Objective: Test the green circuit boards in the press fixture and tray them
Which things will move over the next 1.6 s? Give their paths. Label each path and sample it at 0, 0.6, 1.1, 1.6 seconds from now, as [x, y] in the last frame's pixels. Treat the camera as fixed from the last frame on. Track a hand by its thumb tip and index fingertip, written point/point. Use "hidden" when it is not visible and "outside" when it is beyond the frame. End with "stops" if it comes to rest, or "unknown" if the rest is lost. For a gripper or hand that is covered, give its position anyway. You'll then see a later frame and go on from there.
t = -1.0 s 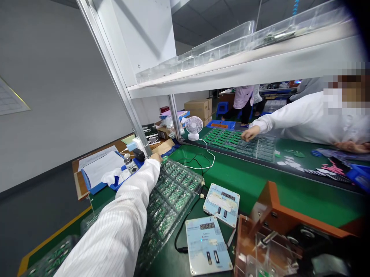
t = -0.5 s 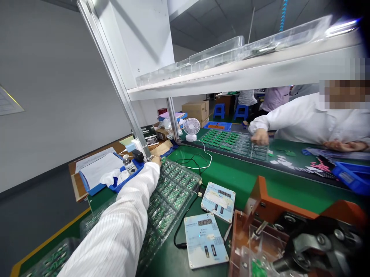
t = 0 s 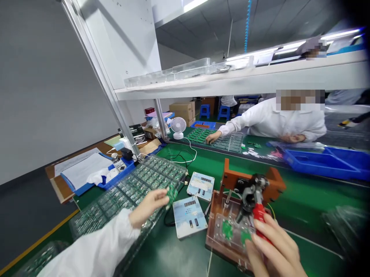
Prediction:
red press lever handle: [260, 220] [257, 212] stops
green oval circuit board: [172, 195] outside outside outside
left hand: [172, 197]/[171, 196] outside outside outside
right hand: [248, 240]/[243, 236] outside outside outside

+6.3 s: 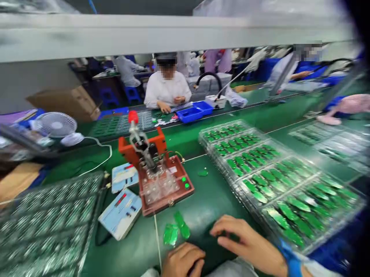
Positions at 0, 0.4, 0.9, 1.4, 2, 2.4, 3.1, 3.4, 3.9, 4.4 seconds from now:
red press lever handle: [134, 118] [134, 118] [134, 118] [134, 118] [134, 118] [134, 118] [140, 172] [150, 170] stops
green oval circuit board: [173, 233] [168, 236] [167, 237] [154, 195] [153, 196] [150, 197] stops
green oval circuit board: [179, 219] [177, 223] [176, 227] [167, 191] [164, 193] [160, 193] [160, 193] [160, 193] hidden hidden
left hand: [200, 261]/[206, 260] [164, 248]/[171, 237] [165, 246]/[168, 234] [155, 197]/[156, 191] [155, 200]/[155, 192] [183, 228]/[185, 216] [182, 225]/[186, 216] [182, 224]/[186, 216] [148, 208]/[148, 212] [135, 212]/[133, 182]
right hand: [218, 240]/[212, 239] [185, 231]/[179, 222] [182, 232]/[175, 222] [169, 192]/[165, 186] [170, 188]/[168, 183] [141, 116]/[141, 108] [150, 184]/[121, 179] [158, 189]/[137, 188] [154, 192]/[139, 191] [154, 191]/[139, 189]

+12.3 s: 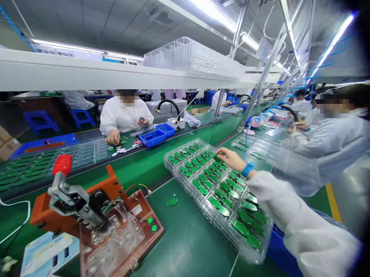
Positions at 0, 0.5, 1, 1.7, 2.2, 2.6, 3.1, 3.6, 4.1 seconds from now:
red press lever handle: [62, 165] [62, 165] [62, 165] [62, 165] [62, 165] [62, 165] [62, 165] hidden [81, 242]
green oval circuit board: hidden hidden outside outside [104, 268] [106, 267] [95, 276] stops
green oval circuit board: outside outside outside outside [128, 251] [125, 251] [110, 265] stops
right hand: [213, 156]/[213, 154] [225, 154]/[226, 152] [216, 157]/[214, 154] outside [131, 255]/[125, 243] [129, 253]/[122, 246] [110, 174]/[108, 161] unknown

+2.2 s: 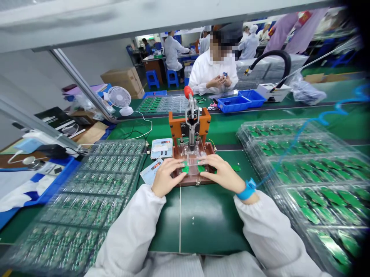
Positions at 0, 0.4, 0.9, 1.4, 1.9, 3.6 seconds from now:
red press lever handle: [188, 92] [188, 92] [188, 92] [190, 115] [193, 140] [194, 141]
left hand: [185, 172]/[185, 167] [185, 171]/[187, 167] [214, 207]/[216, 203] [210, 202]/[214, 197] [211, 202]/[214, 199] [160, 181]/[162, 155]
right hand: [201, 173]/[198, 165] [198, 172]/[195, 165] [214, 107]/[213, 97] [193, 111]/[173, 84] [196, 163]/[186, 154] [196, 163]/[187, 158]

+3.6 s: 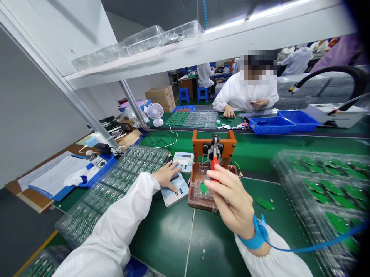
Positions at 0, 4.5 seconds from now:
red press lever handle: [215, 165] [224, 169]
clear plastic compartment tray: [113, 191] [105, 183]
left hand: [176, 194]/[182, 168] [41, 212]/[44, 208]
right hand: [214, 189]/[204, 182] [210, 191]/[206, 191]

